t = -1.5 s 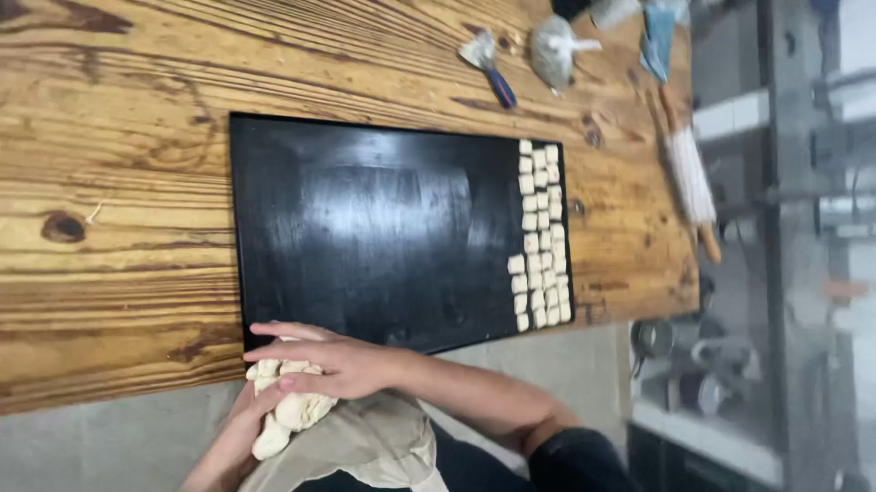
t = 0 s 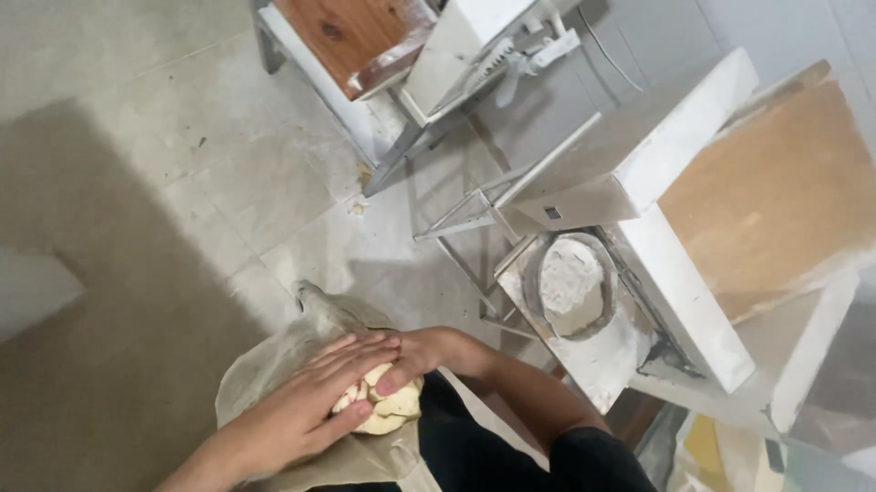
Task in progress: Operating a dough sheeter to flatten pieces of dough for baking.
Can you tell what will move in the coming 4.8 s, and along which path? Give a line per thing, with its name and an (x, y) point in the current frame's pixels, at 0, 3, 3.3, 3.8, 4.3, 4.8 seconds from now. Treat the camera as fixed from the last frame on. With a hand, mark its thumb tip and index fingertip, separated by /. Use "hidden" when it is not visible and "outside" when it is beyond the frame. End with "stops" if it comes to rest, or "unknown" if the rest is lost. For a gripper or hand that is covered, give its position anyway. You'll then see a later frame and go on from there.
pale yellow dough lump: (381, 399) outside outside outside outside outside
left hand: (375, 404)/(400, 352) outside outside outside outside outside
right hand: (380, 391)/(336, 378) (720, 290)/(712, 323) outside outside outside outside

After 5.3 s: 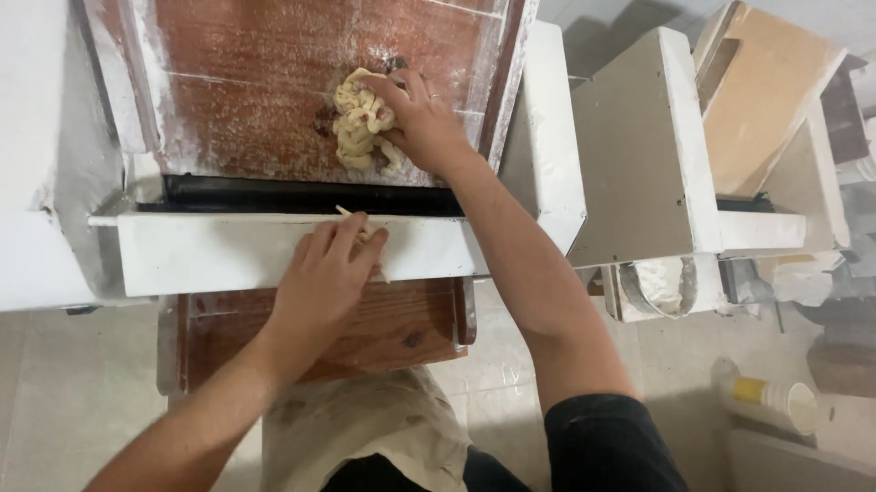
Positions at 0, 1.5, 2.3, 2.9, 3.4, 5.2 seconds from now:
pale yellow dough lump: (365, 120) (350, 188) (328, 307) (337, 297) (328, 298) (314, 35)
gray metal sheeter lever: (551, 292) (551, 292) (551, 292) (535, 265) (572, 269) hidden
left hand: (347, 269)/(378, 232) (342, 283)/(343, 256) (351, 315)/(287, 297) (374, 315)/(322, 272) (340, 321)/(321, 278) outside
right hand: (388, 131)/(363, 82) (361, 283)/(368, 268) (409, 342)/(402, 321) (531, 272)/(537, 261) (562, 284)/(583, 253) (337, 82)/(337, 29)

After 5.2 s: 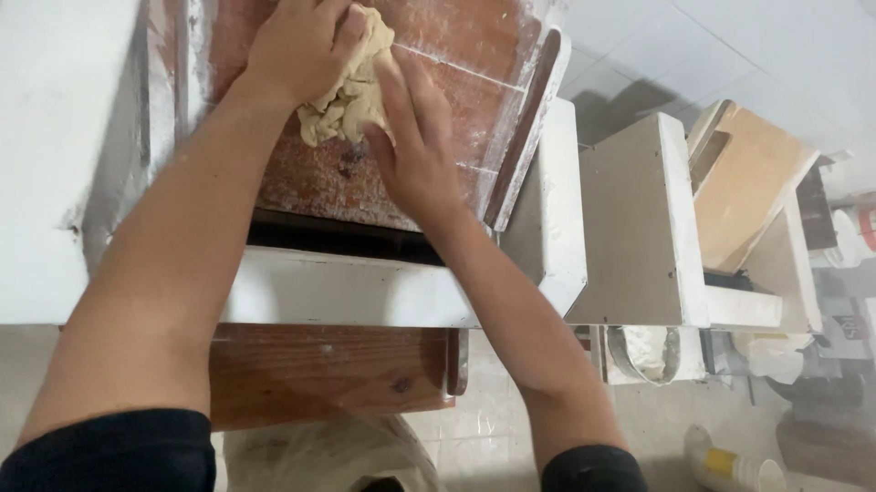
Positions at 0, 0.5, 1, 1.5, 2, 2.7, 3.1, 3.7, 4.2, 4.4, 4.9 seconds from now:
pale yellow dough lump: (349, 85) (341, 136) (328, 226) (328, 226) (317, 356) (332, 350) (325, 356) (385, 398) (400, 121) (395, 128) (377, 196)
gray metal sheeter lever: hidden hidden (564, 346) (564, 346) (564, 346) (553, 318) (567, 313) (589, 336) stops
left hand: (362, 11)/(348, 29) (346, 94)/(357, 83) (292, 348)/(299, 333) (314, 314)/(308, 290) (313, 372)/(274, 340) (317, 363)/(287, 318) (319, 374)/(295, 334) (321, 409)/(354, 376) (334, 376)/(371, 362) (332, 364)/(348, 361) (353, 295)/(364, 285)
right hand: (369, 134)/(380, 89) (356, 141)/(367, 70) (364, 360)/(360, 347) (330, 313)/(340, 302) (342, 373)/(362, 349) (555, 332)/(557, 311) (572, 335)/(578, 318) (391, 404)/(392, 362) (447, 75)/(460, 62) (427, 100)/(464, 48) (435, 252)/(418, 233)

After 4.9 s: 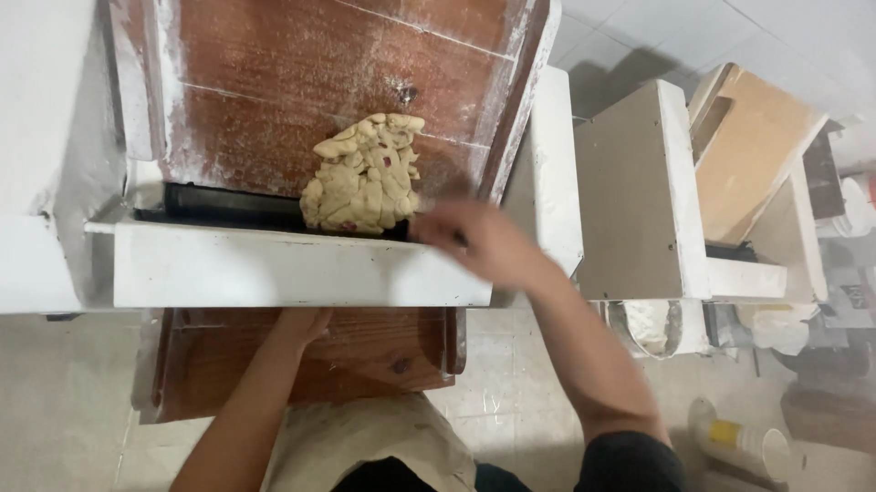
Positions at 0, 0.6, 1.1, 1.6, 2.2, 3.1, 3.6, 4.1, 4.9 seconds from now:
pale yellow dough lump: (363, 178) (360, 203) (334, 339) (290, 381) (279, 384) (305, 341) (307, 352) (255, 366) (315, 348)
left hand: (348, 280)/(359, 271) (332, 291)/(327, 271) (325, 361)/(310, 338) (268, 418)/(252, 386) (251, 412)/(233, 379) (351, 352)/(334, 341) (313, 356)/(305, 326) (316, 395)/(298, 362) (320, 351)/(280, 331)
right hand: (424, 233)/(406, 215) (441, 318)/(436, 309) (439, 335)/(430, 321) (367, 295)/(380, 263) (377, 319)/(398, 286) (352, 302)/(374, 276) (353, 319)/(371, 300) (301, 346)/(279, 314) (556, 382)/(546, 376)

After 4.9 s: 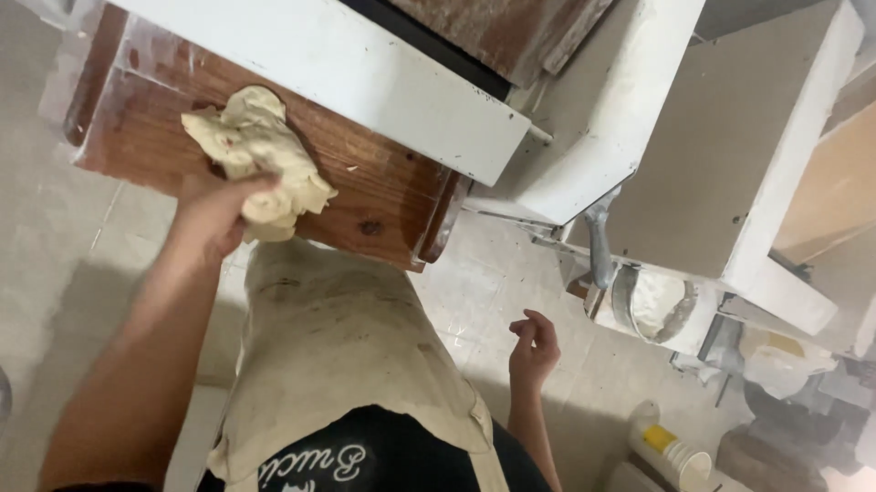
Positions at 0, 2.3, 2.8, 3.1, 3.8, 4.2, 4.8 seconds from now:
pale yellow dough lump: (260, 161) (303, 164) (302, 168) (280, 165) outside outside (283, 158)
gray metal sheeter lever: (600, 254) (600, 254) (600, 254) (596, 240) (526, 235) (533, 246) (528, 246)
left hand: (277, 180)/(239, 141) (302, 156)/(267, 107) (300, 175)/(272, 125) (265, 186)/(273, 117) outside (321, 143)/(304, 109) (270, 184)/(255, 146)
right hand: (528, 323)/(520, 312) (807, 60)/(815, 46) (561, 257)/(606, 238) (592, 244)/(602, 240) (522, 232)/(521, 240) (500, 259)/(525, 255) (513, 243)/(539, 236)

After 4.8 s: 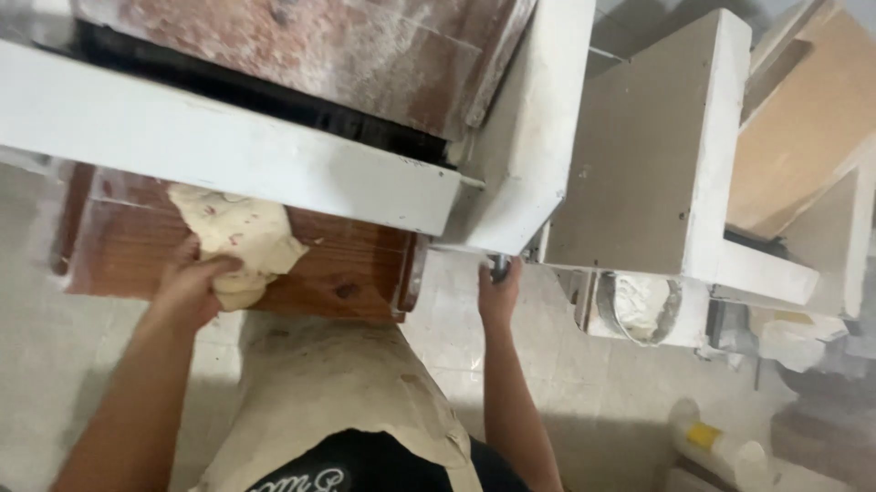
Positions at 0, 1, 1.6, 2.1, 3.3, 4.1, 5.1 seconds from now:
pale yellow dough lump: (239, 243) (323, 310) (300, 28) (297, 50) (273, 272) (313, 313) (328, 32)
gray metal sheeter lever: (500, 268) (545, 284) hidden hidden (535, 258) (567, 275) (567, 275)
left hand: (244, 261)/(226, 229) (306, 304)/(312, 269) (184, 197)/(295, 188) (279, 204)/(279, 201) (252, 305)/(245, 263) (306, 319)/(302, 283) (263, 221)/(253, 201)
right hand: (486, 268)/(509, 257) (357, 320)/(330, 312) outside (365, 37)/(360, 13) (532, 272)/(537, 251) (351, 353)/(348, 303) outside

